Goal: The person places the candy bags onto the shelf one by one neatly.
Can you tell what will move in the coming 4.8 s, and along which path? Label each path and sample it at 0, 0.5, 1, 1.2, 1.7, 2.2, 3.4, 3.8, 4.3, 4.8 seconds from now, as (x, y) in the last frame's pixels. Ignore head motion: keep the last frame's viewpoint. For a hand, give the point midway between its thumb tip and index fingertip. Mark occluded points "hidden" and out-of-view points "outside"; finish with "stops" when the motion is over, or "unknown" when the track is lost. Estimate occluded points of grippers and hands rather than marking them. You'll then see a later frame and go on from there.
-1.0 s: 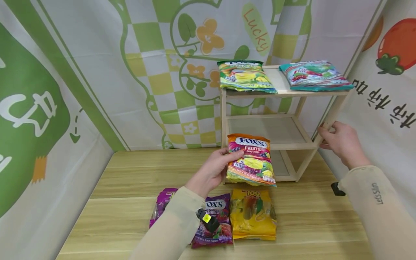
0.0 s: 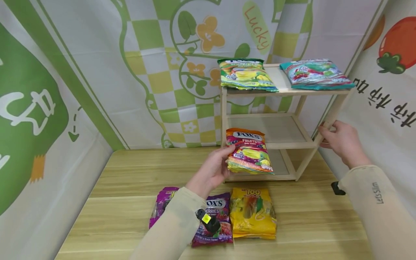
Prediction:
orange and red Fox's Fruits candy bag: (249, 151) (249, 147) (249, 147) (249, 145) (248, 145) (249, 146) (248, 144) (248, 144) stops
left hand: (231, 146) (230, 145) (227, 147) (229, 149) (236, 153) (238, 153) (246, 155) (250, 159) (247, 158) (246, 156)

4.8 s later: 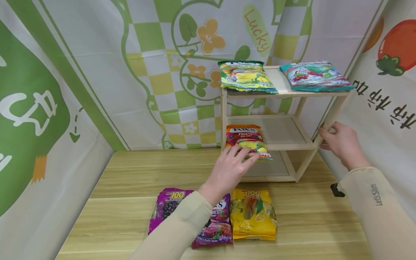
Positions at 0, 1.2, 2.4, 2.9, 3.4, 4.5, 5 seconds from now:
orange and red Fox's Fruits candy bag: (247, 142) (247, 137) (245, 134) (245, 132) stops
left hand: (246, 157) (246, 152) (245, 148) (244, 148) (245, 147) stops

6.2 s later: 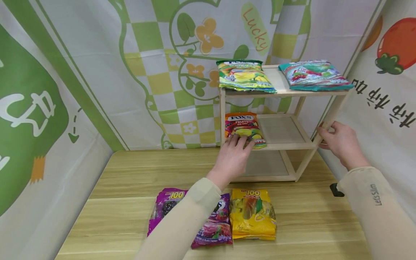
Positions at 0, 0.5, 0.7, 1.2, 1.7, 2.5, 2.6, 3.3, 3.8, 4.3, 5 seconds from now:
left hand: (243, 146) (243, 148) (243, 148) (242, 150) (241, 151) (231, 154) (229, 155) (214, 150) (207, 138) (210, 130) (218, 123)

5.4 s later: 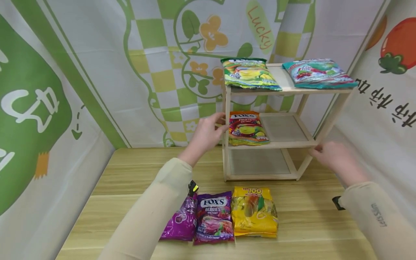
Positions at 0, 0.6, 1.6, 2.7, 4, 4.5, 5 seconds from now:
right hand: (303, 149) (264, 165) (225, 189) (213, 199) (215, 205) stops

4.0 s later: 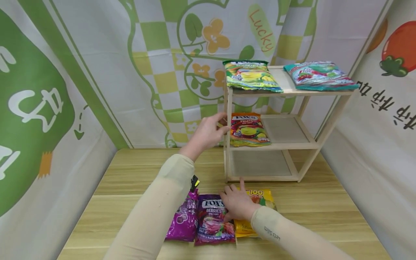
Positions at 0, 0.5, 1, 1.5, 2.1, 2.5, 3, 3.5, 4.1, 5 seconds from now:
purple Fox's Berries candy bag: (215, 219) (215, 218) (215, 220) (216, 222) (215, 222) (216, 216) (218, 211) (220, 209) (220, 207) (223, 204)
right hand: (216, 206) (216, 207) (216, 208) (216, 208) (216, 207) (216, 203) (217, 198) (219, 196) (219, 195) (221, 188)

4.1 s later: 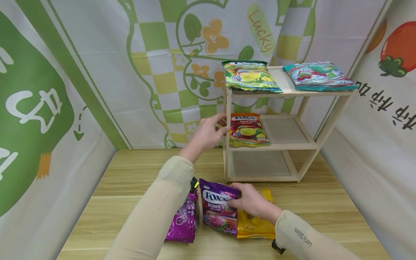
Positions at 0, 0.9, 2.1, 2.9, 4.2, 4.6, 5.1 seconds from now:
purple Fox's Berries candy bag: (219, 208) (223, 204) (230, 197) (233, 192) (238, 187) (240, 184) (243, 181)
right hand: (218, 196) (220, 189) (229, 183) (233, 179) (240, 173) (242, 171) (245, 168)

